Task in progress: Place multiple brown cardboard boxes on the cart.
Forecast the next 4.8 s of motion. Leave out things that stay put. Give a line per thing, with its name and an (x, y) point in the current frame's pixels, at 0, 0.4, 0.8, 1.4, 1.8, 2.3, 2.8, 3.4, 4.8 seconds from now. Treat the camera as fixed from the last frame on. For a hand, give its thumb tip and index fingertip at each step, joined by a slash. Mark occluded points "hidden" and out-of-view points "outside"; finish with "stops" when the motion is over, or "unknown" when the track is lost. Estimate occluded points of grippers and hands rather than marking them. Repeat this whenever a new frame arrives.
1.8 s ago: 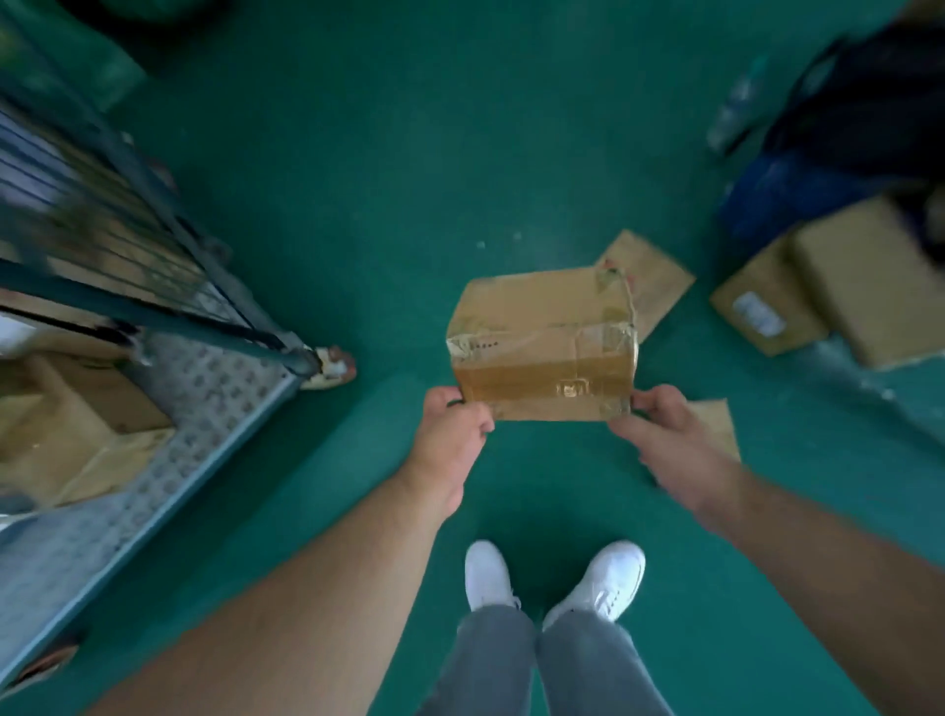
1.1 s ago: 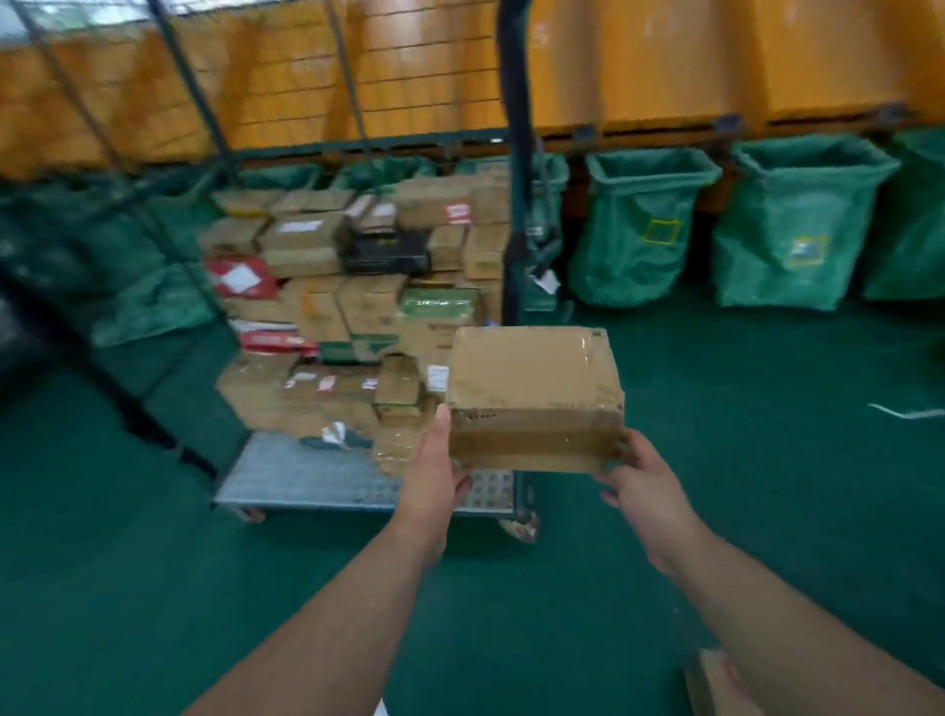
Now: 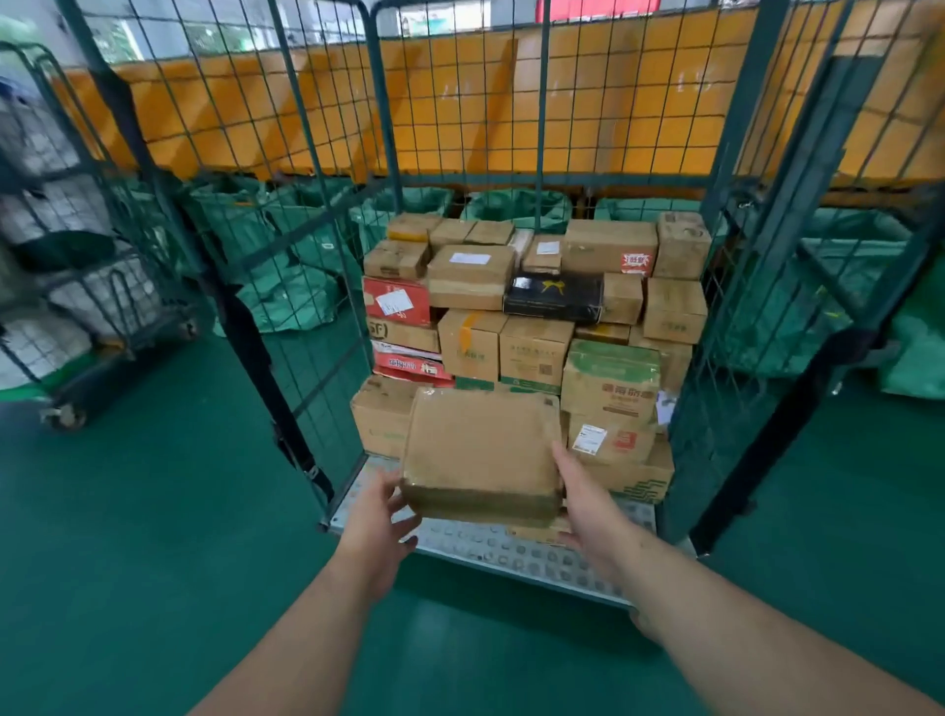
small taped cardboard box with white label: (483, 455) (464, 409) (393, 357) (388, 309) (385, 332) (374, 337) (368, 329) (371, 315) hidden
left hand: (403, 490)/(426, 479) (404, 437)/(410, 442) (358, 373)/(362, 396) (381, 329)/(377, 358) (363, 367)/(360, 371) (363, 350)/(367, 351) (372, 367)/(371, 369) (472, 366)/(471, 369) outside
right hand: (553, 440)/(542, 458) (530, 451)/(509, 423) (428, 362)/(433, 375) (426, 370)/(435, 367) (406, 372)/(406, 380) (394, 381)/(398, 388) (371, 378)/(375, 376) (482, 372)/(479, 377) outside

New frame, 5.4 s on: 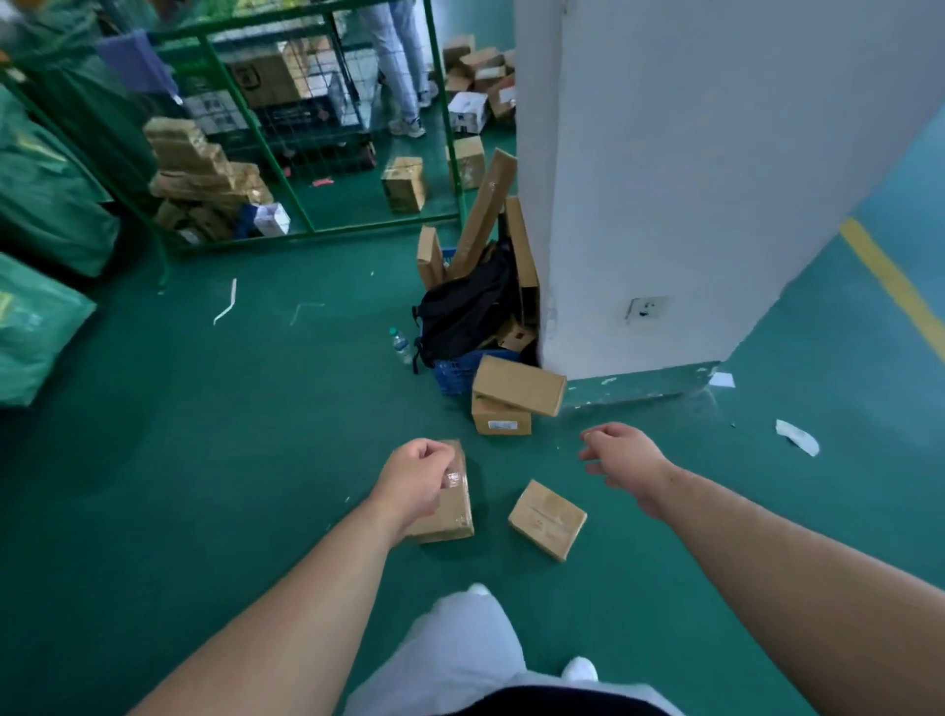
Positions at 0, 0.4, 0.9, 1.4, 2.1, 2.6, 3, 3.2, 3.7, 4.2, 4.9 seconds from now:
long cardboard box with shipping label: (518, 385) (518, 385) (518, 385) (513, 391) (512, 386) (544, 403) (583, 430) (592, 434) (564, 455) (440, 375) outside
left hand: (446, 452)/(454, 460) (455, 369)/(460, 374) (482, 375)/(467, 364) (512, 365)/(499, 377) (512, 386)/(504, 393) (522, 386)/(516, 402) (545, 403)/(541, 413) (566, 401)/(566, 418) (544, 420)/(542, 441) (445, 372)/(448, 387) unknown
right hand: (593, 435)/(581, 440) (567, 405)/(558, 406) (548, 390)/(566, 383) (538, 390)/(541, 393) (522, 401)/(532, 404) (543, 395)/(547, 388) (575, 404)/(582, 401) (571, 410)/(603, 405) (577, 430)/(580, 441) (468, 331)/(461, 350) unknown

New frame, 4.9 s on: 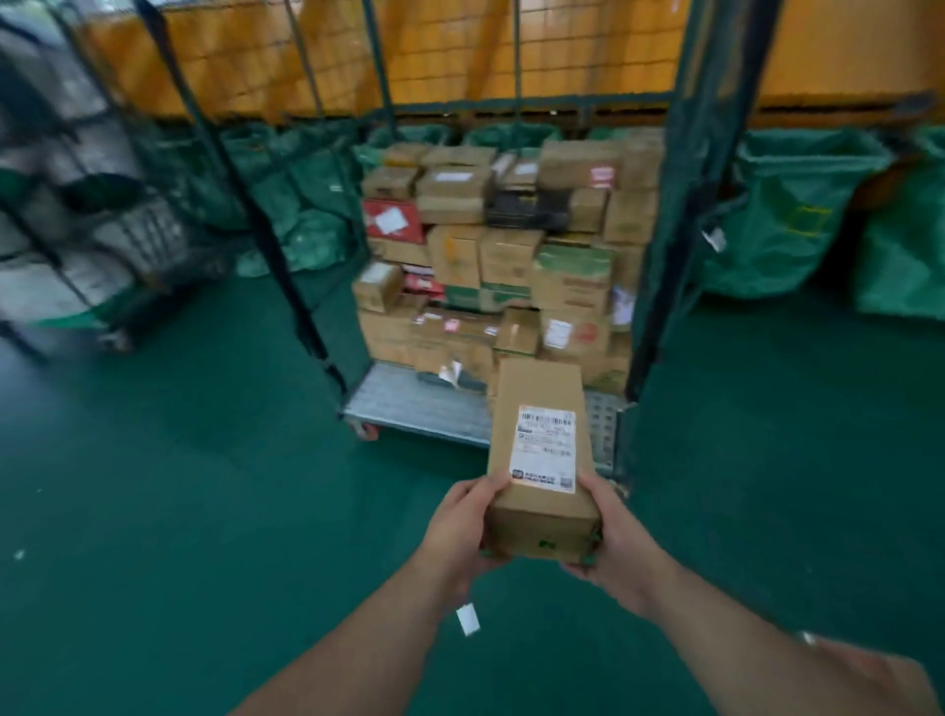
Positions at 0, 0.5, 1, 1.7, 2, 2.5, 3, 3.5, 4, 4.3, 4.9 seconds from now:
long cardboard box with shipping label: (542, 458) (453, 369) (370, 306) (433, 238) (487, 223) (517, 205) (534, 190) (530, 188) stops
left hand: (508, 476)/(506, 487) (423, 369)/(426, 385) (345, 296)/(350, 310) (406, 220)/(409, 233) (462, 207)/(463, 220) (474, 161)/(477, 175) (488, 168)/(487, 177) (460, 190)/(464, 199) (506, 220)/(507, 224) (539, 268)/(533, 272) (638, 407)/(629, 417)
right hand: (576, 469)/(553, 472) (467, 360)/(461, 362) (379, 287)/(380, 290) (428, 217)/(443, 227) (486, 202)/(497, 211) (519, 179)/(526, 205) (528, 169)/(541, 195) (519, 163)/(518, 185) (524, 235)/(516, 239) (534, 304)/(529, 307) (604, 491)/(600, 489)

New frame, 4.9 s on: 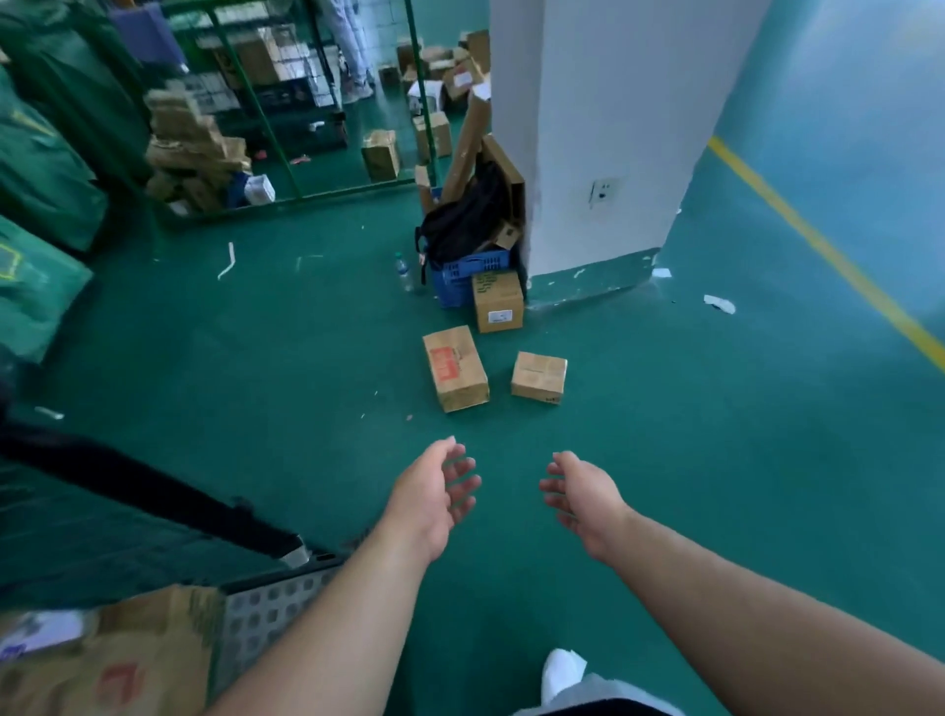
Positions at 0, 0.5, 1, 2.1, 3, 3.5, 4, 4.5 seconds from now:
cardboard box with red print: (456, 368) (456, 368) (456, 368) (466, 373) (401, 360) outside outside outside
left hand: (452, 444)/(466, 453) (411, 335)/(419, 344) (418, 329)/(423, 337) (448, 365)/(448, 376) (364, 375)/(383, 378) outside outside outside
right hand: (557, 462)/(545, 473) (513, 354)/(506, 363) (488, 351)/(487, 360) (483, 367)/(491, 371) (420, 321)/(426, 337) (407, 617)/(443, 657) outside outside

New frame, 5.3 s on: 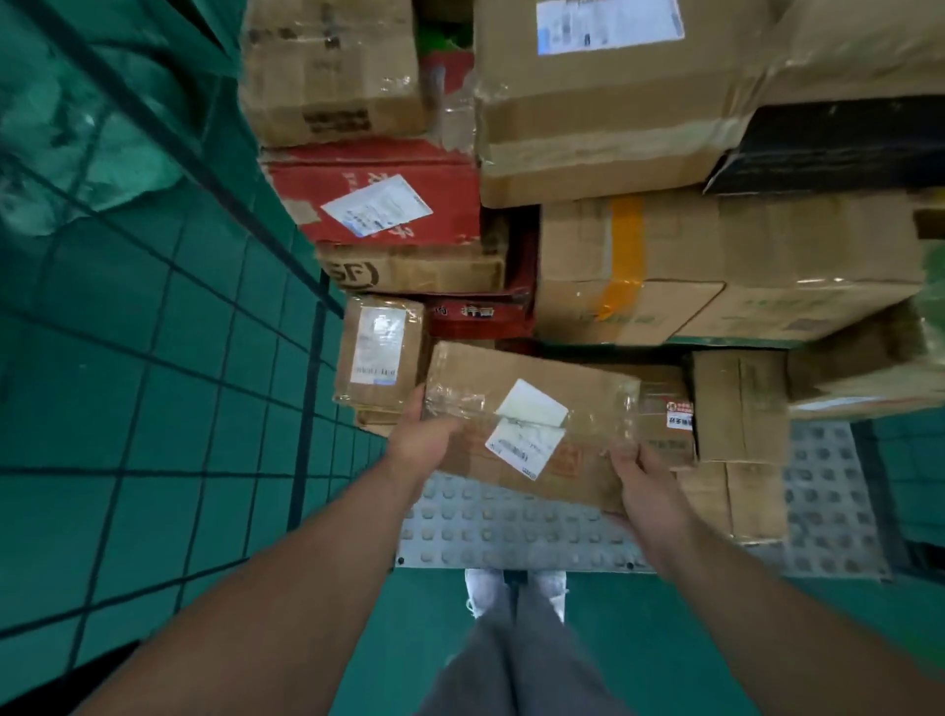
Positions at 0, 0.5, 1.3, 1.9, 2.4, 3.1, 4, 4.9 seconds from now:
cardboard box with red print: (532, 424) (493, 387) (482, 377) stops
left hand: (469, 424)/(444, 392) (443, 381)/(414, 365) (689, 560)/(697, 575) unknown
right hand: (615, 445)/(604, 441) (583, 404)/(578, 394) (782, 617)/(757, 603) unknown

